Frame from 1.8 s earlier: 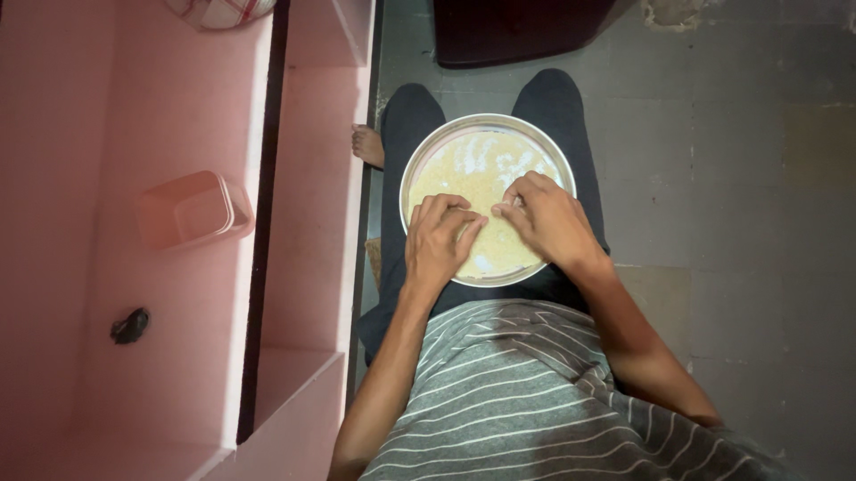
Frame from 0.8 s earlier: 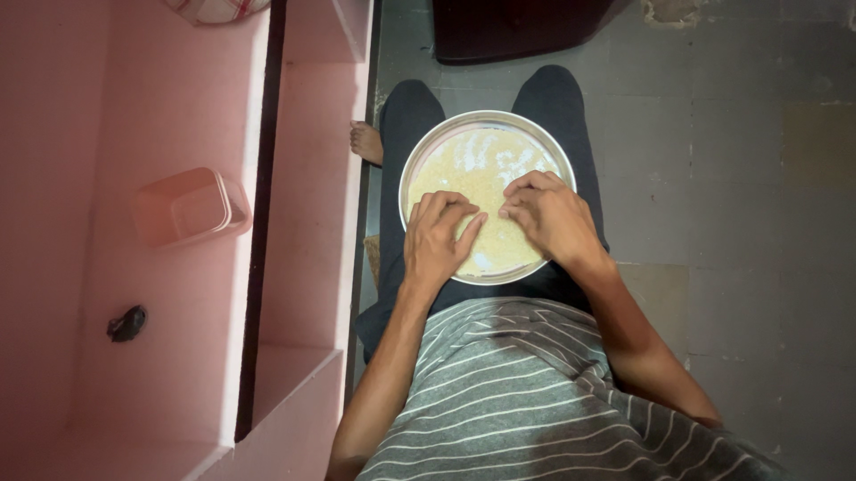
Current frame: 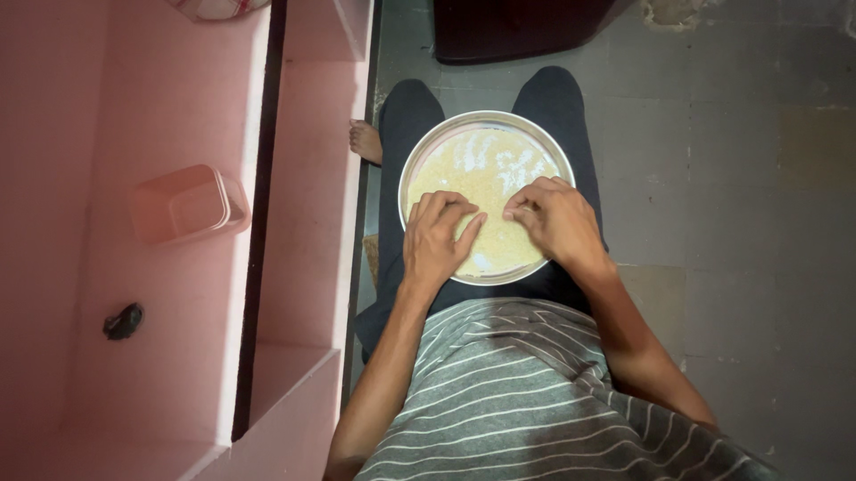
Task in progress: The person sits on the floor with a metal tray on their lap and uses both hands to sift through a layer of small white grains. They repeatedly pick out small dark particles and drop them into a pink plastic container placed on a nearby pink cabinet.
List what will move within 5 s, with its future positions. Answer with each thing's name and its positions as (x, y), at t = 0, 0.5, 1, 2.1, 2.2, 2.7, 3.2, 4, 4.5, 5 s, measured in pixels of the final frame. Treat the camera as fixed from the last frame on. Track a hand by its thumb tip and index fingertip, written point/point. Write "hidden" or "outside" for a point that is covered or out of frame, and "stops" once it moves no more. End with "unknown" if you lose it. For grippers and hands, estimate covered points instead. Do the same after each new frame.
right hand: (508, 212)/(511, 208) (516, 212)/(512, 202) (516, 208)/(514, 197) (507, 218)/(503, 198) (506, 215)/(503, 199) (500, 218)/(519, 209) (509, 214)/(513, 211) (518, 204)/(514, 192) (510, 218)/(522, 199) (518, 206)/(525, 188)

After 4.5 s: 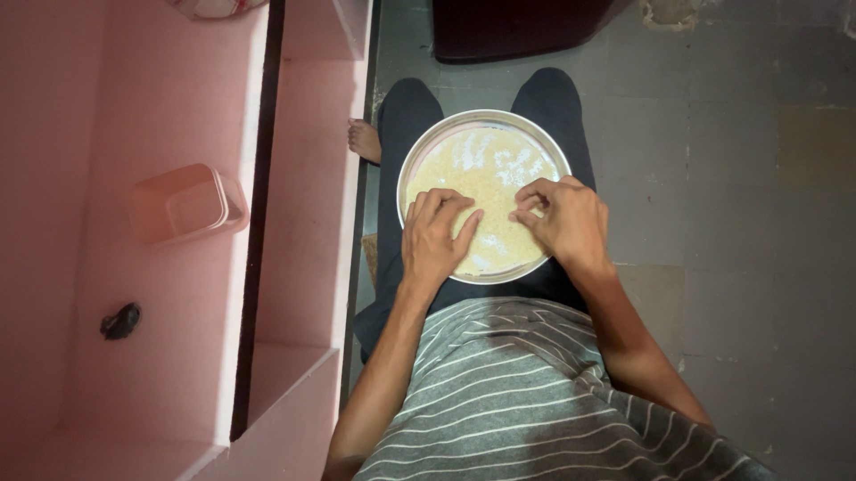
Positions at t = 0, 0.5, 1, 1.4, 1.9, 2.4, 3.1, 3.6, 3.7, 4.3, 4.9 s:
left hand: (479, 215)/(470, 203) (480, 215)/(470, 203) (479, 214)/(471, 203) (478, 213)/(471, 202) (469, 220)/(459, 197) (464, 213)/(461, 204) (464, 212)/(462, 203) (464, 213)/(461, 204) (465, 213)/(461, 205) (477, 215)/(463, 192) (479, 248)/(461, 179)
right hand: (510, 216)/(522, 197) (517, 204)/(525, 187) (529, 194)/(531, 177) (512, 192)/(515, 176) (361, 185)/(355, 168) (188, 206)/(178, 191) (204, 195)/(180, 189) (192, 196)/(178, 183) (182, 189)/(175, 174) (414, 144)/(412, 134) (535, 255)/(521, 182)

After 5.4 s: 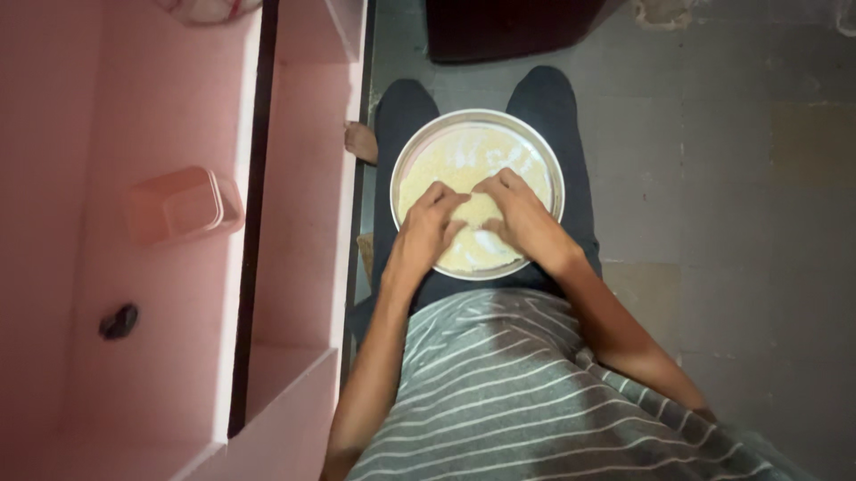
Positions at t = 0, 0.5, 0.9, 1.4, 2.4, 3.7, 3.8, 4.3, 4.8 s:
left hand: (464, 225)/(468, 192) (475, 222)/(468, 188) (489, 247)/(470, 168) (486, 252)/(466, 168) (485, 247)/(472, 176) (467, 207)/(460, 193) (469, 208)/(463, 189) (470, 204)/(468, 192) (467, 198)/(463, 180)
right hand: (483, 226)/(477, 187) (488, 203)/(485, 189) (489, 191)/(484, 179) (496, 189)/(485, 183) (486, 193)/(488, 176) (481, 204)/(476, 186) (483, 198)/(479, 187) (487, 208)/(491, 188) (487, 218)/(486, 184)

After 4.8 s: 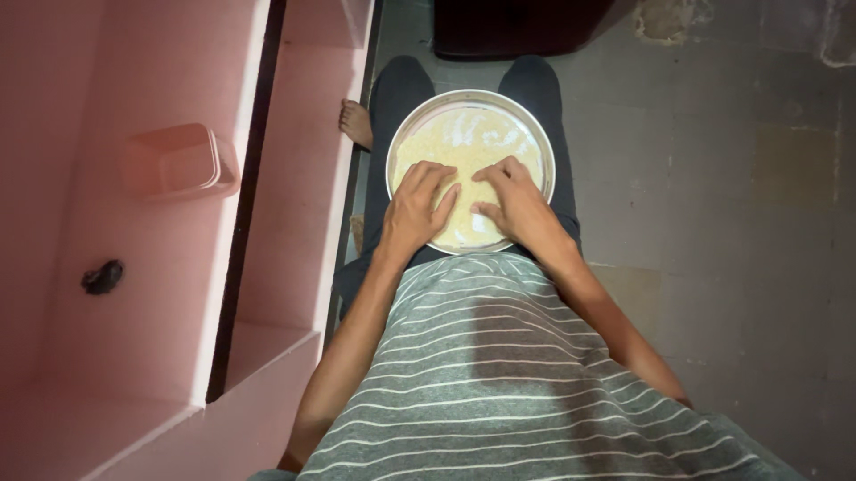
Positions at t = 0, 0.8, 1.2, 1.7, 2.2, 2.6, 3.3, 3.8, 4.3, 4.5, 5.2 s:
left hand: (456, 190)/(452, 173) (468, 207)/(463, 189) (460, 201)/(460, 178) (453, 194)/(457, 178) (456, 196)/(457, 177) (456, 197)/(457, 178) (455, 196)/(456, 176) (453, 201)/(444, 172) (445, 195)/(447, 182) stops
right hand: (474, 212)/(475, 179) (490, 191)/(485, 182) (468, 203)/(472, 190) (478, 202)/(488, 194) (485, 188)/(483, 185) (489, 188)/(484, 180) (489, 193)/(483, 186) (385, 178)/(380, 168) (202, 166)/(197, 153) (183, 154)/(174, 143) (201, 162)/(202, 152)

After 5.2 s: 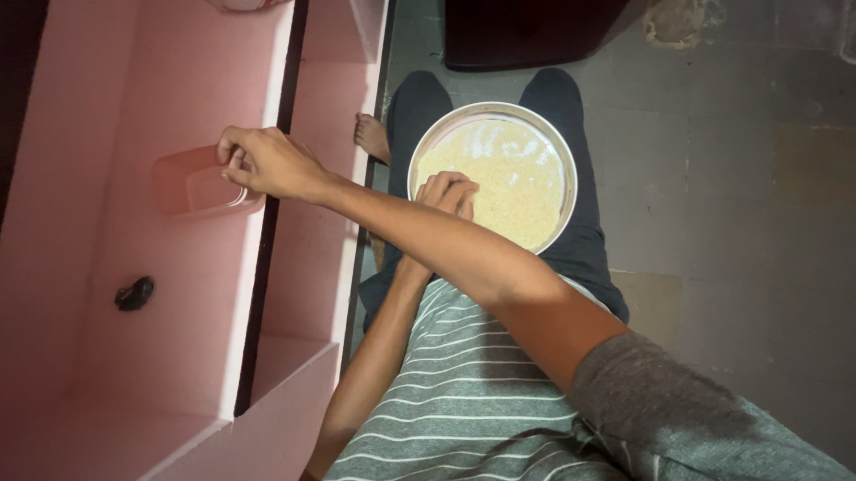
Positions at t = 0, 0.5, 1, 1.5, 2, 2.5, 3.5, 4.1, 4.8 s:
left hand: (471, 202)/(473, 189) (478, 208)/(478, 191) (476, 208)/(475, 194) (487, 213)/(481, 187) (492, 222)/(486, 186) (481, 209)/(481, 187) (482, 214)/(479, 189) (487, 222)/(478, 176) (490, 225)/(481, 189)
right hand: (228, 171)/(229, 161) (269, 180)/(262, 176) (439, 174)/(439, 150) (512, 245)/(506, 178) (505, 208)/(495, 189) (510, 229)/(508, 186) (508, 196)/(509, 185) (502, 205)/(509, 187) (503, 206)/(508, 189)

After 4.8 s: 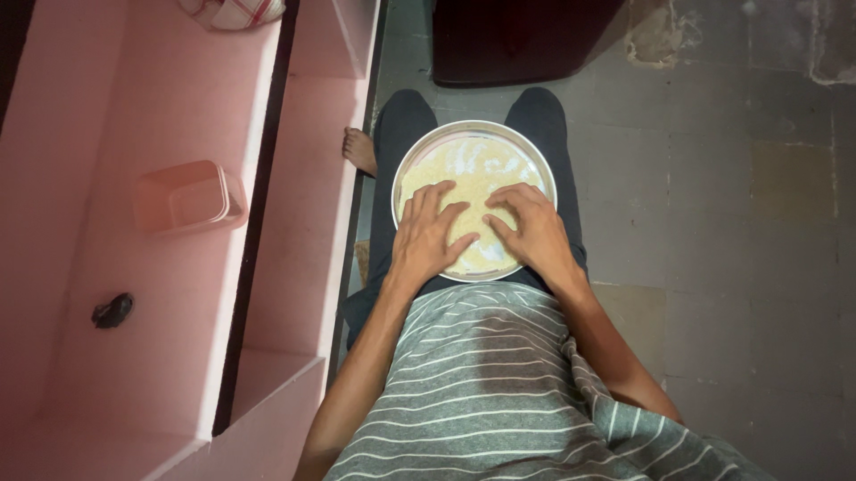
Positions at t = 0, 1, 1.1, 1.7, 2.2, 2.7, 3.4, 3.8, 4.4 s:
left hand: (474, 239)/(465, 203) (477, 233)/(464, 201) (478, 233)/(465, 201) (477, 233)/(463, 200) (469, 226)/(461, 200) (452, 222)/(460, 200) stops
right hand: (486, 220)/(490, 204) (491, 214)/(494, 209) (496, 211)/(494, 205) (494, 216)/(496, 206) (498, 214)/(498, 203) (506, 209)/(504, 196) (486, 250)/(487, 236) (482, 247)/(484, 232) (488, 227)/(490, 227)

